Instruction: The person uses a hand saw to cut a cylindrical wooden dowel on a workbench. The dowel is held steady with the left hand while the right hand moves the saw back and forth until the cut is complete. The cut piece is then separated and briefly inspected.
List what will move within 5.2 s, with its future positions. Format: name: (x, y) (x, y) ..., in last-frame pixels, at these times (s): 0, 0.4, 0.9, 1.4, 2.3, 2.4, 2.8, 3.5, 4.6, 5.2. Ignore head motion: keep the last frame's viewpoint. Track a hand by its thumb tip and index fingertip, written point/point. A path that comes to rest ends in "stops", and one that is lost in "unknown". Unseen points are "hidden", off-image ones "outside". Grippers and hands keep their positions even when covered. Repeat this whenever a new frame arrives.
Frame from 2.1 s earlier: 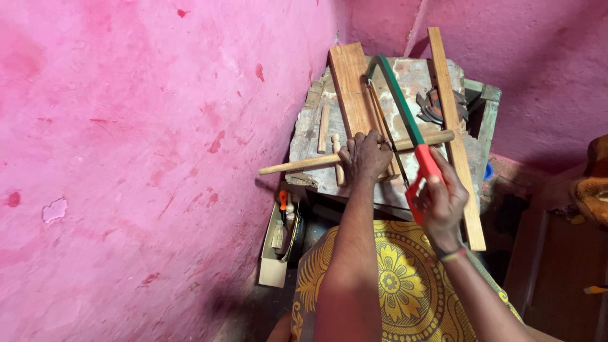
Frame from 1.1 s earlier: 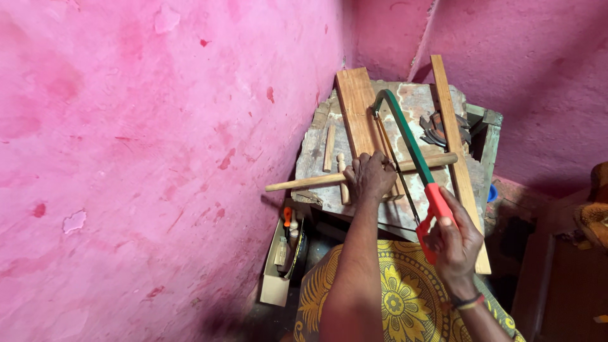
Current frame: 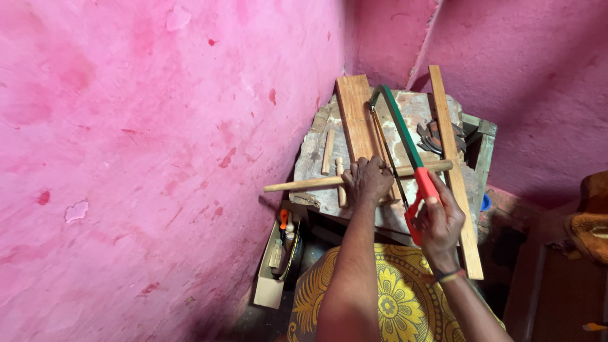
hacksaw with green frame and red handle: (413, 155) (413, 151) (421, 172) (421, 175) (411, 155) (408, 150) (417, 166) (412, 156) (420, 177) (419, 177)
right hand: (432, 199)/(432, 175) (433, 193)/(432, 171) (443, 219)/(441, 194) (443, 223)/(441, 197) (430, 198)/(429, 175) (428, 192)/(427, 169) (439, 215)/(438, 191) (431, 200)/(431, 176) (442, 226)/(441, 199) (442, 225)/(440, 198)

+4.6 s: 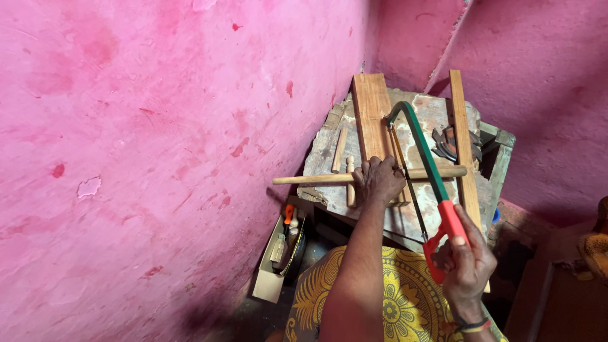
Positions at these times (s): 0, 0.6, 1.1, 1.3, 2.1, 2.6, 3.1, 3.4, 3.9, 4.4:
hacksaw with green frame and red handle: (436, 181) (435, 180) (432, 163) (438, 179) (428, 161) (436, 172) (434, 174) (428, 157) (436, 175) (437, 179)
right hand: (456, 232)/(457, 205) (456, 231)/(456, 204) (450, 208)/(450, 183) (460, 232)/(459, 204) (447, 204)/(448, 179) (456, 224)/(456, 196) (454, 222)/(454, 196) (446, 200)/(447, 177) (455, 225)/(455, 197) (457, 230)/(456, 203)

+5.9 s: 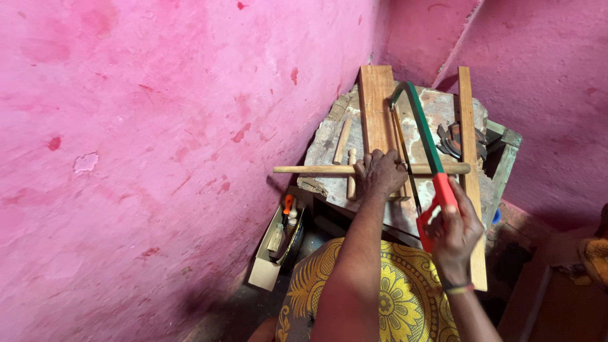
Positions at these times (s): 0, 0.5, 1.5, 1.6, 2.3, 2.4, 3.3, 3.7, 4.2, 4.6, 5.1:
hacksaw with green frame and red handle: (433, 159) (438, 169) (428, 150) (432, 162) (434, 171) (436, 171) (430, 144) (437, 173) (435, 166) (428, 140) (433, 157)
right hand: (450, 204)/(452, 180) (456, 218)/(458, 192) (444, 193)/(445, 170) (450, 209)/(450, 185) (454, 220)/(455, 195) (454, 221)/(455, 195) (445, 188)/(445, 163) (456, 222)/(457, 196) (453, 214)/(454, 189) (442, 181)/(442, 158) (451, 204)/(452, 180)

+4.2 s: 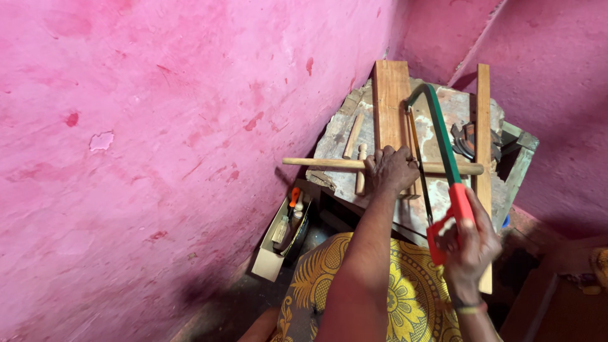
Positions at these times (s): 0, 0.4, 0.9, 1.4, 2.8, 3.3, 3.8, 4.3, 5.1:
hacksaw with green frame and red handle: (450, 166) (445, 139) (449, 157) (454, 174) (452, 166) (452, 176) (449, 158) (445, 143) (448, 153)
right hand: (466, 216)/(469, 191) (457, 182)/(458, 159) (464, 206)/(467, 182) (469, 224)/(471, 198) (468, 215)/(471, 190) (469, 226)/(472, 200) (463, 205)/(466, 180) (459, 187)/(461, 164) (463, 198)/(465, 175)

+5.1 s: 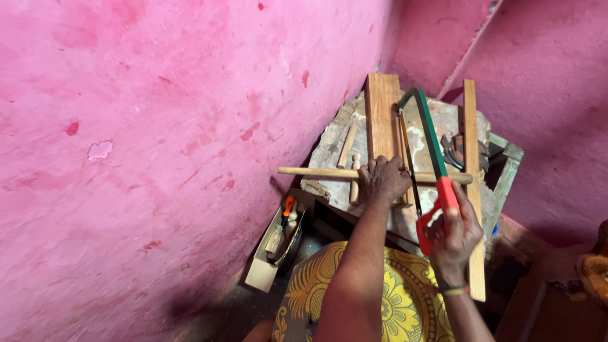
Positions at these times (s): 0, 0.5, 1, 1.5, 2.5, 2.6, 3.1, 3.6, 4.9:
hacksaw with green frame and red handle: (438, 163) (435, 155) (441, 172) (446, 190) (443, 181) (444, 179) (446, 185) (441, 190) (449, 187)
left hand: (407, 177)/(402, 170) (406, 180)/(403, 172) (407, 178)/(404, 171) (408, 179)/(403, 170) (406, 177)/(401, 170) (404, 175)/(400, 166) (394, 205)/(393, 170) (378, 203)/(385, 174) (380, 191)/(386, 174)
right hand: (452, 208)/(455, 185) (447, 199)/(450, 177) (457, 221)/(459, 197) (463, 241)/(466, 214) (457, 228)/(457, 199) (458, 228)/(457, 199) (464, 228)/(461, 202) (461, 233)/(458, 203) (467, 234)/(465, 205)

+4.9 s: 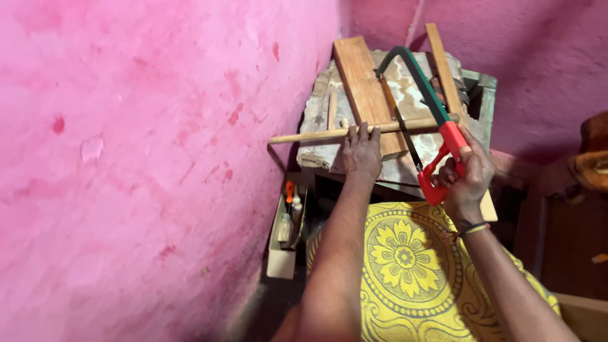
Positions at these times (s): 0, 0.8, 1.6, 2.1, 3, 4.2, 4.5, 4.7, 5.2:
hacksaw with green frame and red handle: (439, 113) (440, 116) (432, 114) (450, 120) (435, 120) (432, 120) (430, 120) stops
left hand: (374, 143)/(375, 127) (383, 151)/(376, 127) (395, 130)/(384, 119) (398, 129)/(384, 119) (392, 130)/(384, 122) stops
right hand: (465, 151)/(457, 127) (468, 152)/(457, 127) (457, 153)/(452, 130) (475, 156)/(464, 133) (451, 150)/(445, 155) (450, 144)/(441, 156) (447, 147)/(436, 154) stops

